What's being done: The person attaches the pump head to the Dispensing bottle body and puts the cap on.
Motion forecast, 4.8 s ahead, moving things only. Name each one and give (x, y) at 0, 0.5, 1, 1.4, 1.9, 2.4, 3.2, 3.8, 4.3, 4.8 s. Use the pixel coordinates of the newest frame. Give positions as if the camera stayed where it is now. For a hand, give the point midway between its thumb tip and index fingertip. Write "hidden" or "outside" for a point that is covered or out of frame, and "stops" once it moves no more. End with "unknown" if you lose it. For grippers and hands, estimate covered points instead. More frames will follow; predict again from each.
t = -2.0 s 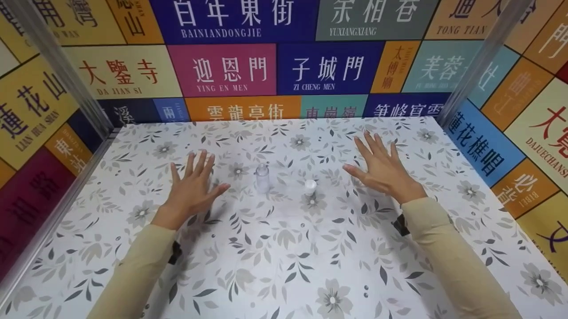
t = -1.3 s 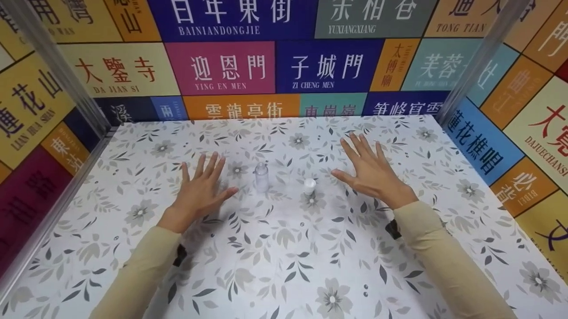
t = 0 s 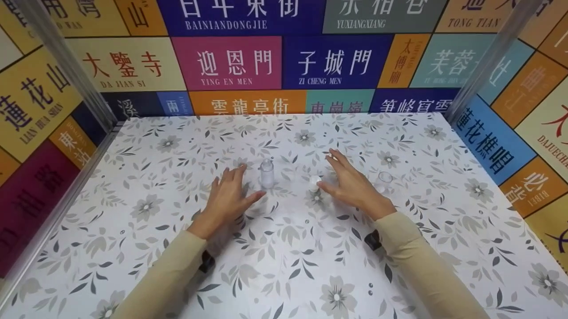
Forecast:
white pump head: (315, 181) (315, 181) (315, 181) (315, 181) (315, 180) (315, 181) (314, 180) (309, 174) (304, 166) (297, 161)
left hand: (260, 174) (262, 172) (269, 172) (271, 169) (275, 166) stops
right hand: (327, 165) (322, 170) (319, 174) (318, 177) (319, 177) (317, 179) (316, 179) (313, 172) (307, 163) (299, 156)

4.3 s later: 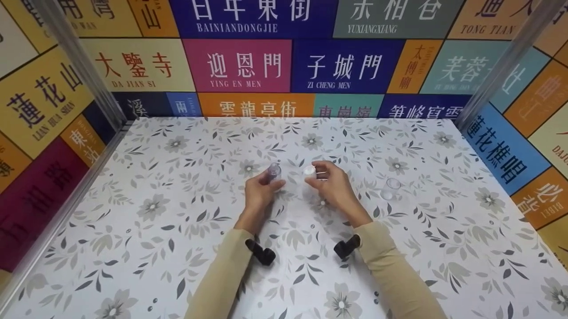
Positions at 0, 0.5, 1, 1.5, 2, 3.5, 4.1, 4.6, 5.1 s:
white pump head: (311, 170) (304, 165) (294, 162) (289, 157) (285, 155) (275, 157) stops
right hand: (314, 167) (306, 160) (297, 158) (292, 151) (288, 149) (280, 152) stops

